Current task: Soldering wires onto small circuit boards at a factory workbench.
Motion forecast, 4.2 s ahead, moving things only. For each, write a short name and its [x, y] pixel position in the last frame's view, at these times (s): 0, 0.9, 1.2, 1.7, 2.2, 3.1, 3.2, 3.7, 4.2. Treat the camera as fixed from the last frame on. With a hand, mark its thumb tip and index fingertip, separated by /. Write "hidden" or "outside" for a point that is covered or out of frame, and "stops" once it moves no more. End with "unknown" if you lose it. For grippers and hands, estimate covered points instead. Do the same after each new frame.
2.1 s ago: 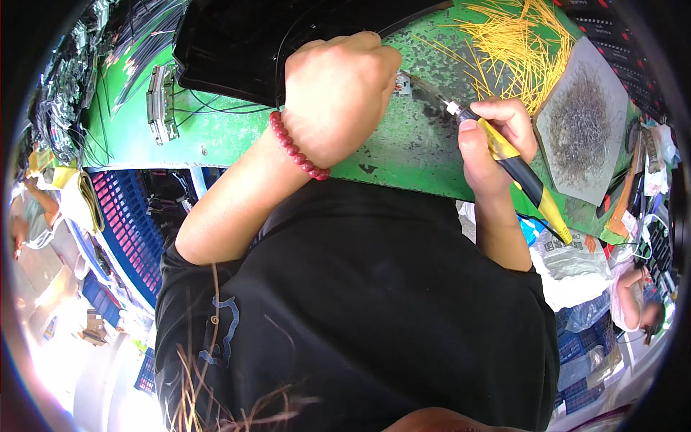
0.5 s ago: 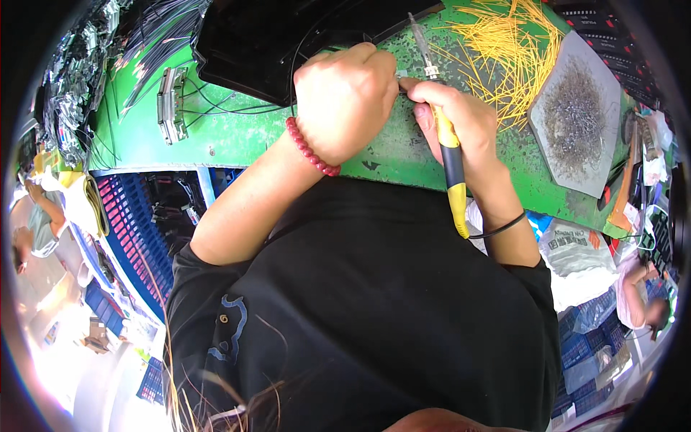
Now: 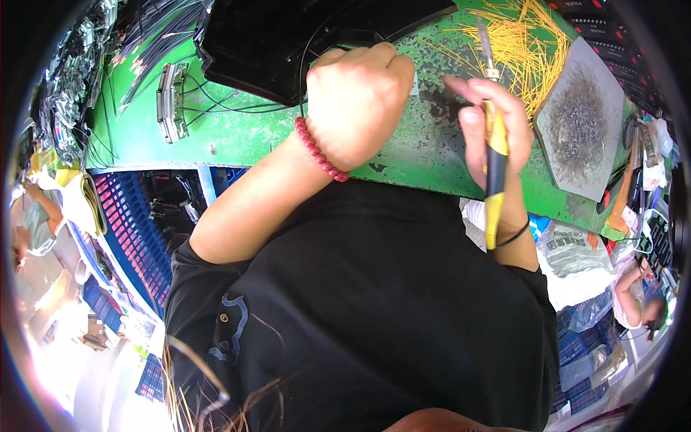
yellow and black soldering iron: [496, 134] [586, 193] [585, 192] [578, 189] [507, 151] [512, 148] [513, 143] [466, 114] [454, 120]
small circuit board with black cable: [413, 85] [409, 84] [411, 84] [415, 84] [414, 89] [412, 83] [414, 83] [416, 79] [416, 70]
left hand: [395, 77]/[391, 79] [390, 78]/[388, 81] [391, 78]/[388, 82] [396, 78]/[388, 85] [396, 78]/[392, 79] [396, 77]/[392, 78] [395, 75]/[391, 77] [393, 85]/[393, 77] [402, 98]/[401, 81]
right hand: [462, 106]/[473, 82] [581, 165]/[584, 160] [579, 164]/[583, 158] [566, 164]/[574, 156] [471, 134]/[484, 117] [480, 129]/[498, 108] [485, 123]/[502, 91] [424, 87]/[444, 69] [433, 95]/[434, 83]

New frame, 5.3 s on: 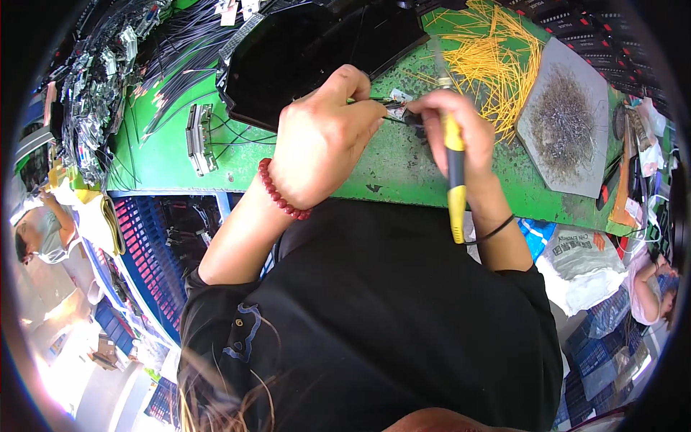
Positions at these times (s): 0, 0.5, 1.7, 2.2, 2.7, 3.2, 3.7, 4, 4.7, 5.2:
yellow and black soldering iron: [452, 135] [471, 141] [479, 142] [477, 145] [502, 155] [495, 162] [486, 165] stops
left hand: [373, 123]/[380, 112] [389, 126]/[396, 115] [407, 135]/[405, 131] [405, 139]/[403, 135] [390, 119]/[391, 114] [388, 111]/[387, 109] stops
right hand: [426, 116]/[427, 102] [423, 125]/[441, 101] [421, 145]/[450, 105] [419, 150]/[442, 115] [482, 136]/[476, 96] [471, 153]/[481, 136] [454, 158]/[468, 140] [449, 155]/[463, 139] [453, 159]/[469, 142] [454, 158]/[470, 143]

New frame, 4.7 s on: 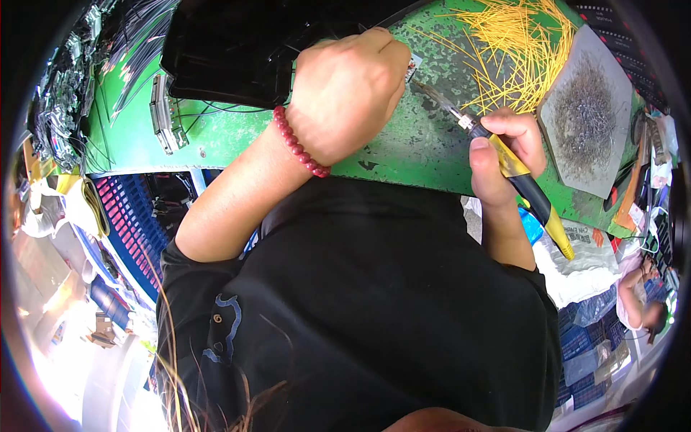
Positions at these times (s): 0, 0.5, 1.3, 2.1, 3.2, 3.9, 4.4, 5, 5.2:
yellow and black soldering iron: [504, 157] [502, 157] [433, 94] [597, 181] [490, 133] [437, 122] [419, 87] [432, 113] [427, 110]
black plastic toy car body: [265, 41] [265, 41] [265, 41] [434, 50] [163, 190] [229, 313] [250, 324] [224, 145] [235, 129]
chrome light bar with black wires: [166, 112] [166, 112] [166, 112] [146, 44] [92, 136] [208, 317] [232, 328] [194, 137] [210, 131]
left hand: [393, 69]/[389, 69] [393, 70]/[391, 71] [363, 73]/[361, 52] [272, 47]/[315, 7] [120, 247]/[122, 240] [228, 328]/[230, 329] [253, 339]/[254, 341] [209, 180]/[209, 181] [232, 155]/[231, 160]
right hand: [467, 140]/[486, 122] [467, 140]/[487, 124] [402, 92]/[380, 71] [559, 115]/[619, 112] [436, 97]/[445, 50] [368, 80]/[378, 46] [366, 68]/[371, 34] [393, 92]/[400, 47] [388, 87]/[398, 44]

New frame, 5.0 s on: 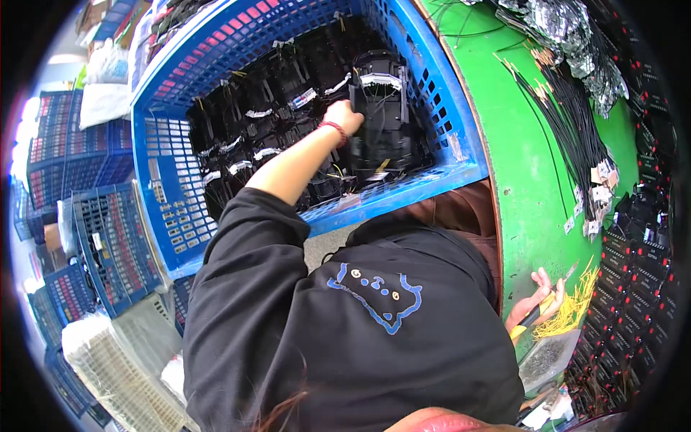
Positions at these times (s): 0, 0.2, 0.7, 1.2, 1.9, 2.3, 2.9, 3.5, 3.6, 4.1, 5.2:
yellow and black soldering iron: [543, 303] [544, 302] [540, 306] [542, 315] [542, 283] [553, 362] [531, 378] [531, 374] [530, 377] [515, 391] [541, 337]
black plastic toy car body: [382, 117] [396, 121] [382, 135] hidden hidden hidden hidden hidden hidden hidden hidden
chrome light bar with black wires: [380, 81] [387, 95] [378, 100] hidden hidden hidden hidden hidden hidden hidden hidden
small circuit board with black cable: [569, 226] [569, 226] [569, 226] [569, 226] [534, 269] [545, 271] stops
short yellow wire: hidden hidden hidden hidden hidden hidden hidden [566, 271] [564, 268] [556, 265] [540, 263]
left hand: [359, 117]/[350, 113] [385, 133]/[374, 131] [378, 128]/[367, 130] [547, 192]/[552, 189] [524, 204]/[531, 205] [535, 266]/[542, 266] [550, 293]/[561, 297] [565, 262]/[568, 263] [563, 260]/[566, 259] [560, 250]/[564, 248] [535, 258]/[540, 258]
right hand: [549, 287]/[560, 278] [550, 285]/[560, 276] [543, 286]/[554, 279] [547, 293]/[554, 289] [540, 266]/[555, 263] [561, 348]/[567, 339] [538, 378]/[544, 361] [540, 373]/[544, 354] [536, 382]/[543, 359] [524, 378]/[525, 382] [541, 328]/[545, 325]

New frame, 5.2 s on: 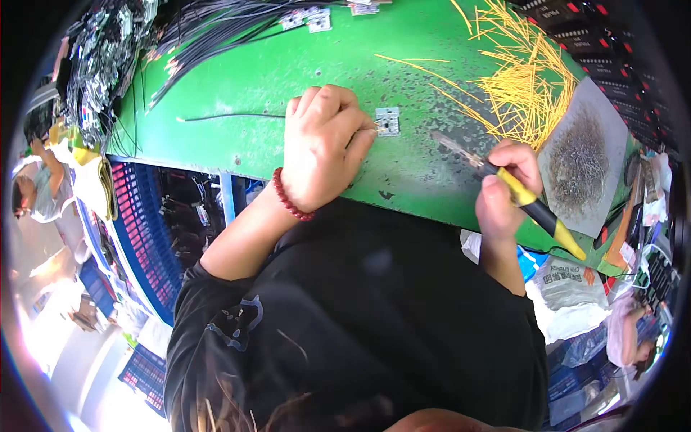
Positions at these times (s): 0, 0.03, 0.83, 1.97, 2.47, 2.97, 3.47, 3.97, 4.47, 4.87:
yellow and black soldering iron: [512, 186] [505, 184] [470, 184] [506, 195] [477, 192] [471, 191] [473, 182] [466, 152] [468, 139] [465, 143]
short yellow wire: [371, 127] [372, 129] [374, 131] [356, 139] stops
short yellow wire: hidden hidden hidden [397, 77] [370, 124] [372, 126] [369, 125] [353, 138] stops
left hand: [364, 130]/[362, 126] [364, 132]/[362, 129] [365, 134]/[363, 132] [384, 85]/[377, 79] [365, 134]/[361, 134] [367, 134]/[363, 135] [362, 133]/[358, 133] [300, 92]/[292, 90] [93, 67]/[95, 71] unknown
right hand: [493, 178]/[503, 161] [484, 173]/[494, 157] [439, 175]/[453, 156] [483, 185]/[496, 168] [447, 182]/[464, 164] [439, 182]/[456, 165] [441, 170]/[457, 146] [438, 129]/[443, 108] [442, 117]/[445, 100] [438, 121]/[443, 100]

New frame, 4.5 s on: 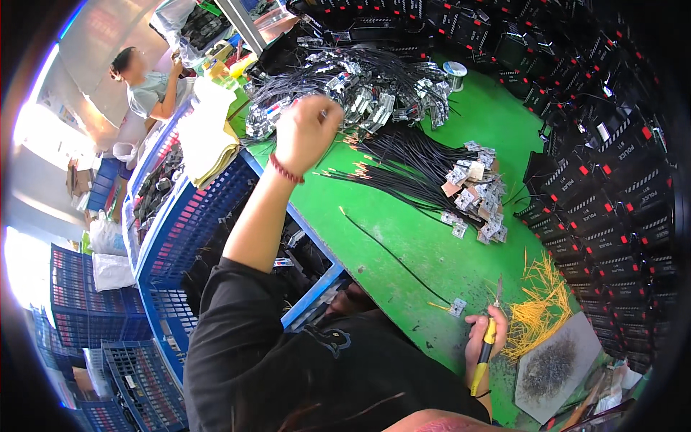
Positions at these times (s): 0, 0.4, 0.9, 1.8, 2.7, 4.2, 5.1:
yellow and black soldering iron: [489, 335] [486, 337] [546, 354] [513, 343] [483, 340] [500, 356] [538, 404]
chrome light bar with black wires: hidden hidden [479, 262] [450, 178] [381, 220] stops
left hand: [340, 114]/[335, 115] [335, 72]/[339, 60] [437, 250]/[464, 240] [453, 187]/[463, 177] [457, 310]/[461, 305] [450, 312]/[453, 309] [443, 306]/[446, 307]
right hand: [482, 317]/[489, 308] [479, 319]/[488, 308] [508, 333]/[551, 320] [507, 317]/[514, 315] [468, 322]/[480, 314] [494, 339]/[504, 324] [542, 390]/[547, 390]

